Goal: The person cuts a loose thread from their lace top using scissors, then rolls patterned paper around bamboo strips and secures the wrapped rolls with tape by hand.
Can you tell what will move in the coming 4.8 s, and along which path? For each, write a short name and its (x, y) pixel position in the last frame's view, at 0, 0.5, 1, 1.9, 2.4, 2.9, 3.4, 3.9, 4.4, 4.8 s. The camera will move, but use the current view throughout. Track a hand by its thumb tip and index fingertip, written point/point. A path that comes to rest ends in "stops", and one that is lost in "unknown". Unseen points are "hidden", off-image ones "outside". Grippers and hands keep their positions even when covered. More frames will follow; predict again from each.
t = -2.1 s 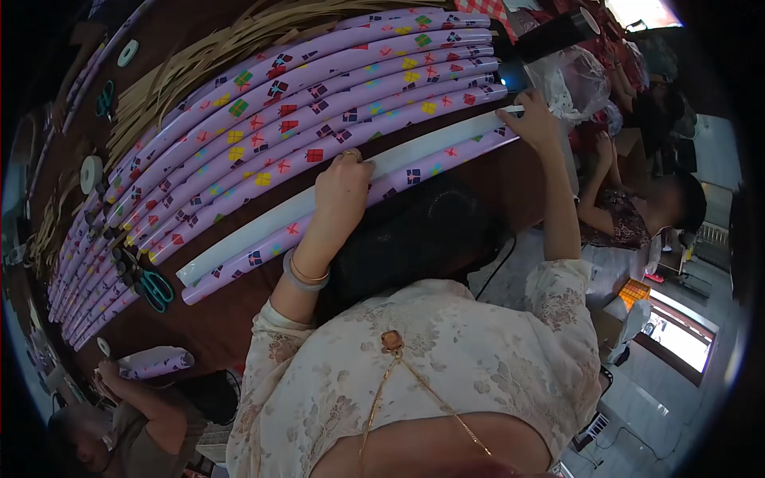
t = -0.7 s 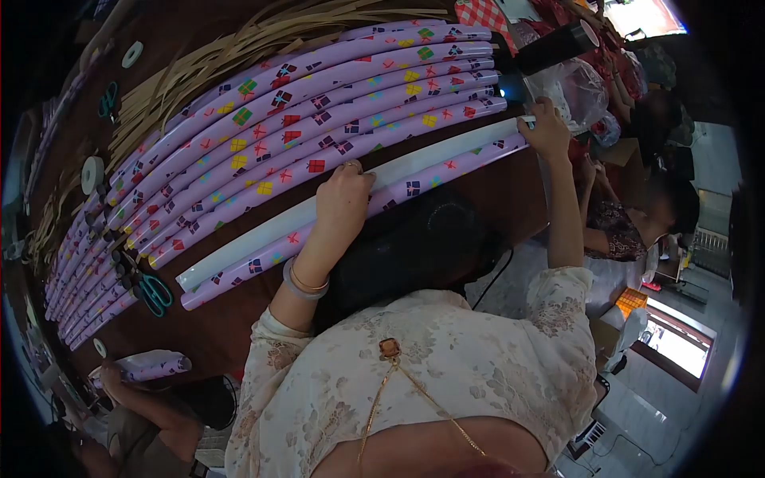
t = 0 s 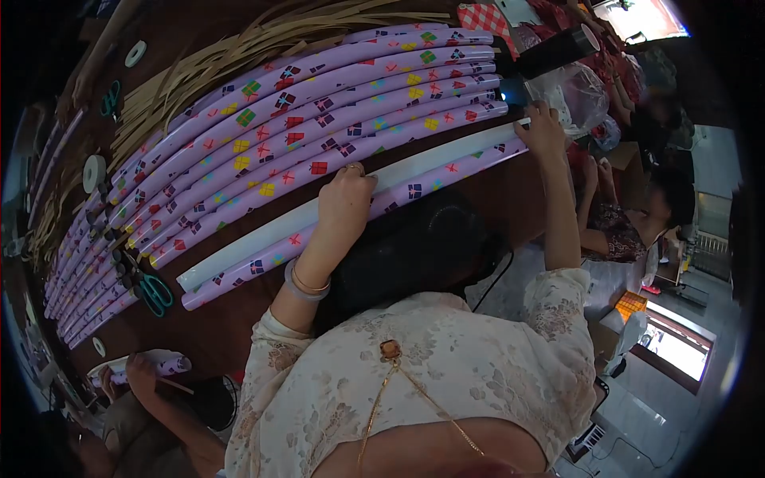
purple patterned wrapping paper roll with loose white edge: (378, 197) (383, 197) (418, 180) (471, 179) stops
left hand: (365, 187)/(369, 186) (366, 187)/(369, 184) (370, 188)/(389, 176) (520, 129)/(518, 121) (519, 126)/(513, 122) (521, 125)/(513, 124) (510, 125)/(503, 121) stops
right hand: (519, 124)/(529, 112) (524, 127)/(537, 122) (520, 131)/(529, 130) (519, 127)/(528, 125) (520, 131)/(530, 127) (525, 134)/(528, 128) (520, 130)/(521, 127) stops

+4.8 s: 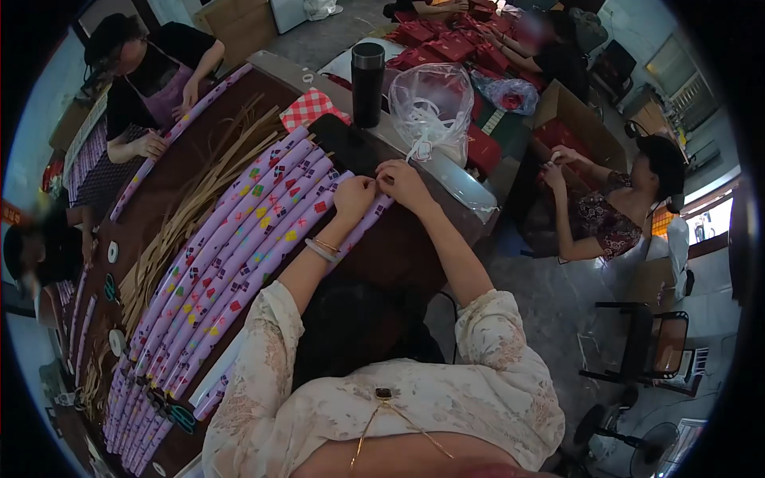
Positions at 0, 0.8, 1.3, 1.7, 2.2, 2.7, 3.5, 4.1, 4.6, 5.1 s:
small white tape roll: hidden (389, 177) (389, 179) (391, 179) (391, 180) (391, 179) (390, 182) (406, 172) stops
left hand: (374, 182)/(372, 185) (376, 183)/(372, 184) (376, 184)/(372, 185) (375, 184)/(372, 183) (375, 185)/(371, 185) (376, 186)/(371, 185) (379, 189)/(375, 184) (370, 193)/(365, 170) (448, 291)/(456, 278) (424, 461)/(410, 456)
right hand: (382, 184)/(383, 180) (381, 181)/(381, 177) (383, 182)/(380, 176) (383, 183)/(382, 177) (384, 185)/(387, 182) (386, 185)/(386, 181) (391, 189)/(377, 171) (410, 192)/(409, 171) (422, 283)/(425, 272) (394, 463)/(370, 416)

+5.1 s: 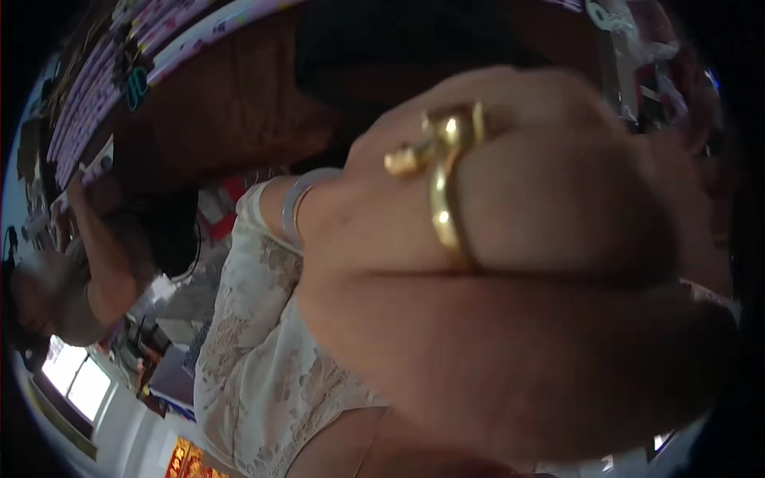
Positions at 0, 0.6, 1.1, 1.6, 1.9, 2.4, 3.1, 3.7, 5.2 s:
purple patterned wrapping paper roll with loose white edge: (269, 10) (269, 10) (269, 10) (269, 10) (269, 10) (269, 10) (269, 10) (269, 10) outside
left hand: (620, 251)/(650, 206) (562, 236)/(582, 198) (576, 314)/(582, 291) (603, 346)/(602, 333) (617, 377)/(617, 368) (483, 329)/(466, 293) (257, 435)/(291, 444) (225, 159)/(249, 126) outside
right hand: (638, 189)/(640, 43) (548, 35)/outside (513, 14)/outside outside outside unknown

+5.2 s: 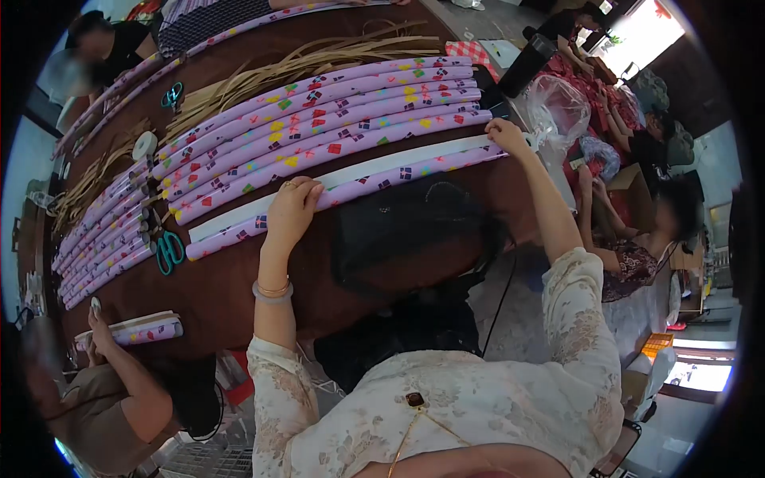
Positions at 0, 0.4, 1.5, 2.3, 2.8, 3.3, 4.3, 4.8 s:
purple patterned wrapping paper roll with loose white edge: (347, 188) (352, 186) (322, 193) (316, 199) (318, 199) (323, 195) (311, 201) (308, 205)
left hand: (321, 188)/(317, 186) (321, 189)/(318, 187) (198, 223)/(180, 231) (196, 234)/(188, 233) (192, 236)/(189, 234) (190, 234)/(197, 235) (193, 239)/(183, 231) (193, 239)/(182, 233)
right hand: (489, 130)/(486, 130) (514, 122)/(512, 121) (471, 169)/(462, 148) (475, 170)/(467, 149) (470, 165)/(462, 147) (303, 190)/(317, 180) (271, 193)/(278, 188) (190, 238)/(192, 232)

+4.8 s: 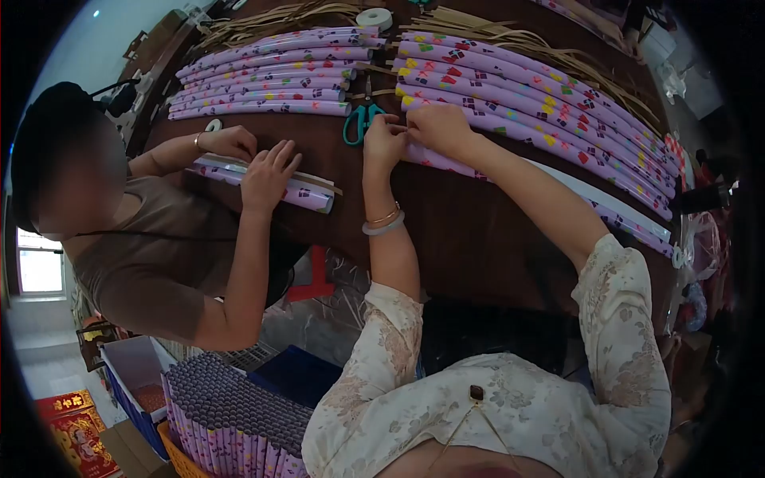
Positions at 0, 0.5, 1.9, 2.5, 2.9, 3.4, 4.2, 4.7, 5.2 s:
purple patterned wrapping paper roll with loose white edge: (538, 185) (544, 185) (537, 180) (547, 185) (583, 201) (590, 203) (601, 206) stops
long white tape backing strip: hidden hidden (424, 137) (637, 229) (636, 248) (640, 241) (684, 273) (714, 252) (693, 257)
left hand: (406, 133)/(393, 119) (405, 133)/(392, 120) (404, 134)/(391, 120) (398, 131)/(386, 118) (459, 117)/(457, 109) (526, 191)/(529, 171) (520, 190)/(520, 170) unknown
right hand: (410, 130)/(415, 126) (413, 129)/(421, 127) (435, 130)/(442, 130) (693, 271)/(690, 275) (671, 326)/(667, 324) (657, 259)/(660, 253) (676, 242)/(678, 242) unknown

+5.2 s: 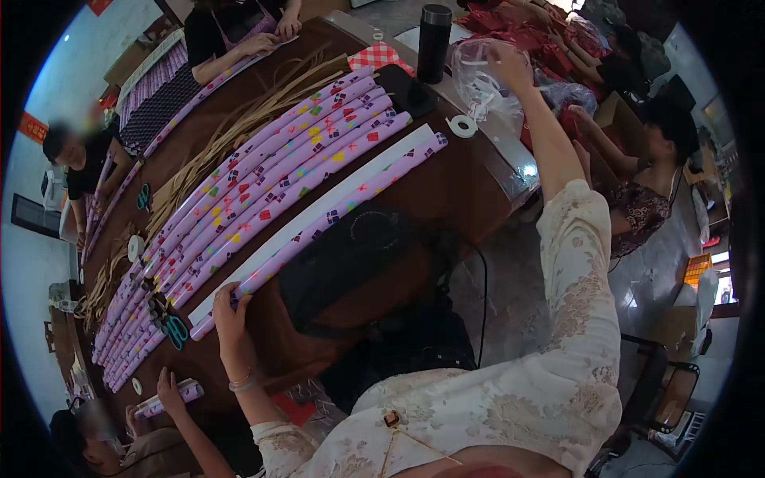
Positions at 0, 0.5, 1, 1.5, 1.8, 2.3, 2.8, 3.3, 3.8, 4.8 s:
purple patterned wrapping paper roll with loose white edge: (311, 227) (306, 229) (278, 255) (275, 259) (273, 261) (272, 259) (272, 262) (274, 260) (280, 254) (292, 244)
right hand: (489, 54)/(490, 49) (483, 78)/(481, 79) (273, 230)/(268, 227) (244, 249)/(249, 250) (242, 254)/(245, 253) (246, 258)/(245, 256) (248, 261)/(247, 262) (248, 257)/(248, 261) (274, 228)/(282, 231) (388, 137)/(402, 134)

